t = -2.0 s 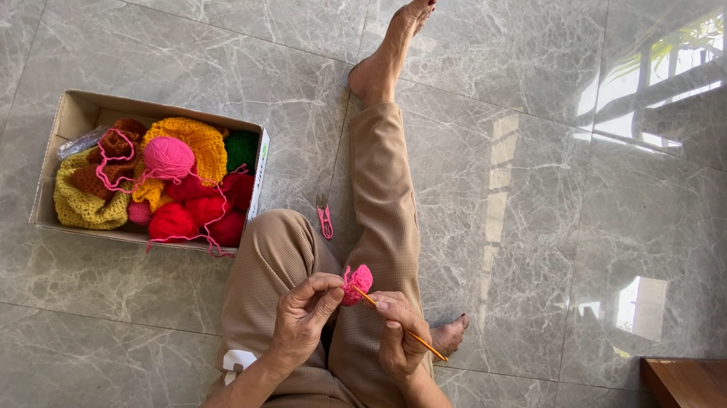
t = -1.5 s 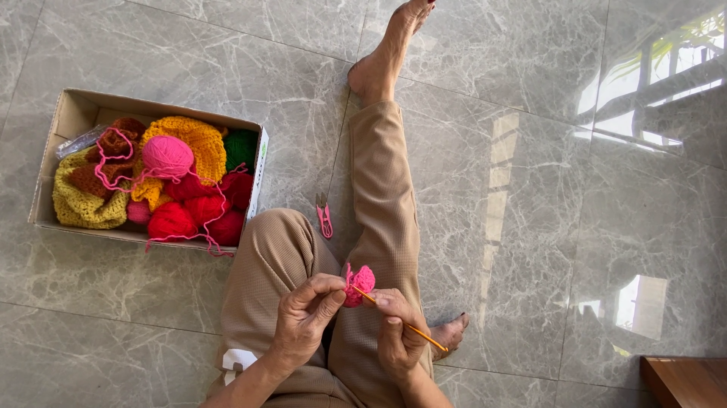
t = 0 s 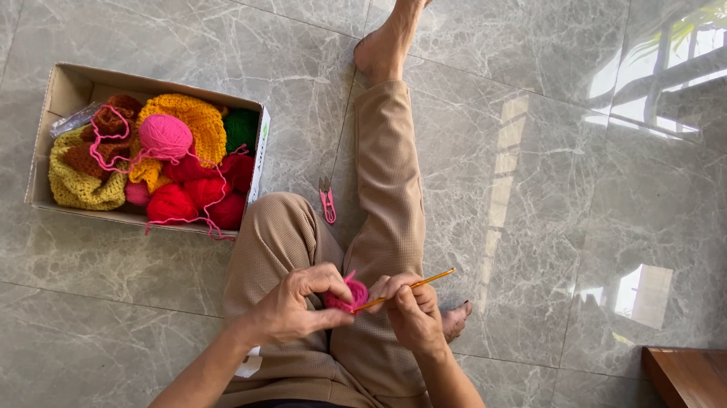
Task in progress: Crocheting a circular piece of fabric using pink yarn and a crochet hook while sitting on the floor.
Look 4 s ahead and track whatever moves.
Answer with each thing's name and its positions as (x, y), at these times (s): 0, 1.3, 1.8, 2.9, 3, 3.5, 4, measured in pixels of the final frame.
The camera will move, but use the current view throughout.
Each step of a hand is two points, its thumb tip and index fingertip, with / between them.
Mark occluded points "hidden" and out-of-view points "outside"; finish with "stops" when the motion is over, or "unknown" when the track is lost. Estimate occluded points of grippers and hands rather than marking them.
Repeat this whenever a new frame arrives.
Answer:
small pink crochet piece: (348, 295) (349, 281) (346, 291) (330, 289) (329, 289) (338, 272) (345, 306)
orange crochet hook: (403, 290) (398, 260) hidden (359, 280) (358, 278) (368, 274) (377, 270)
left hand: (351, 327)/(350, 311) (359, 297)/(317, 250) (345, 301)/(345, 264) (341, 297)/(345, 285) (342, 298)/(343, 289) (348, 288)/(338, 290) (355, 300)/(355, 257)
right hand: (400, 291)/(386, 295) (386, 269)/(381, 268) (360, 268)/(362, 264) (351, 284)/(353, 280) (352, 284)/(352, 279) (358, 280)/(360, 281) (362, 280)/(362, 278)

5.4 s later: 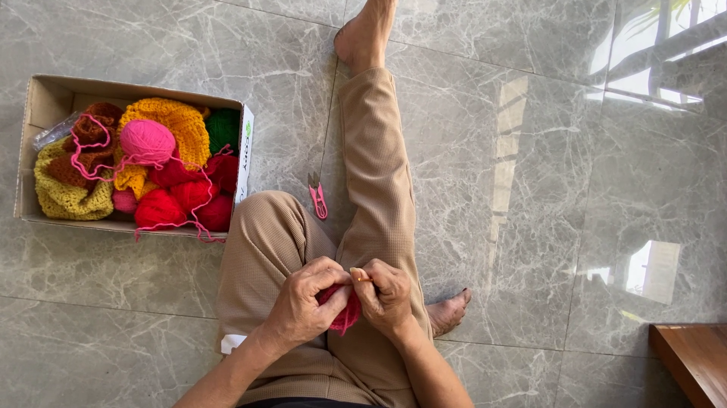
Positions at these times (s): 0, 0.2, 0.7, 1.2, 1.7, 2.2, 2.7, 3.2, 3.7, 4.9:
small pink crochet piece: (343, 308) (339, 309) (333, 282) (342, 283) (337, 303) (331, 278) (347, 269) (338, 282) (334, 281) (338, 276)
orange crochet hook: hidden hidden (411, 277) (395, 294) (359, 303) (384, 269) (388, 261) (424, 265) (407, 305) (410, 300)
left hand: (348, 291)/(351, 284) (346, 288)/(347, 285) (333, 264)/(333, 258) (335, 275)/(337, 268) (346, 289)/(348, 280) (338, 293)/(315, 269) (353, 294)/(350, 274) (349, 302)/(349, 288) (346, 301)/(346, 285) (345, 297)/(340, 282)
right hand: (354, 271)/(362, 287) (344, 284)/(344, 271) (407, 270)/(380, 271) (382, 288)/(370, 284) (346, 287)/(354, 286) (360, 279)/(359, 281) (369, 275)/(368, 280) (416, 267)/(392, 274) (399, 301)/(381, 293) (421, 299)/(398, 300)

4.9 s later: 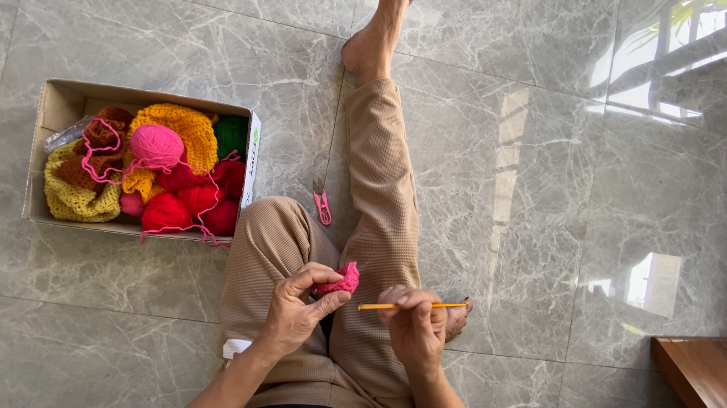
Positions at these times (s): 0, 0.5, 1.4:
small pink crochet piece: (342, 281) (354, 281) (360, 282)
orange crochet hook: (413, 306) (406, 314) (396, 321)
right hand: (424, 305)/(401, 306) (390, 311)/(383, 302) (381, 316)/(376, 307)

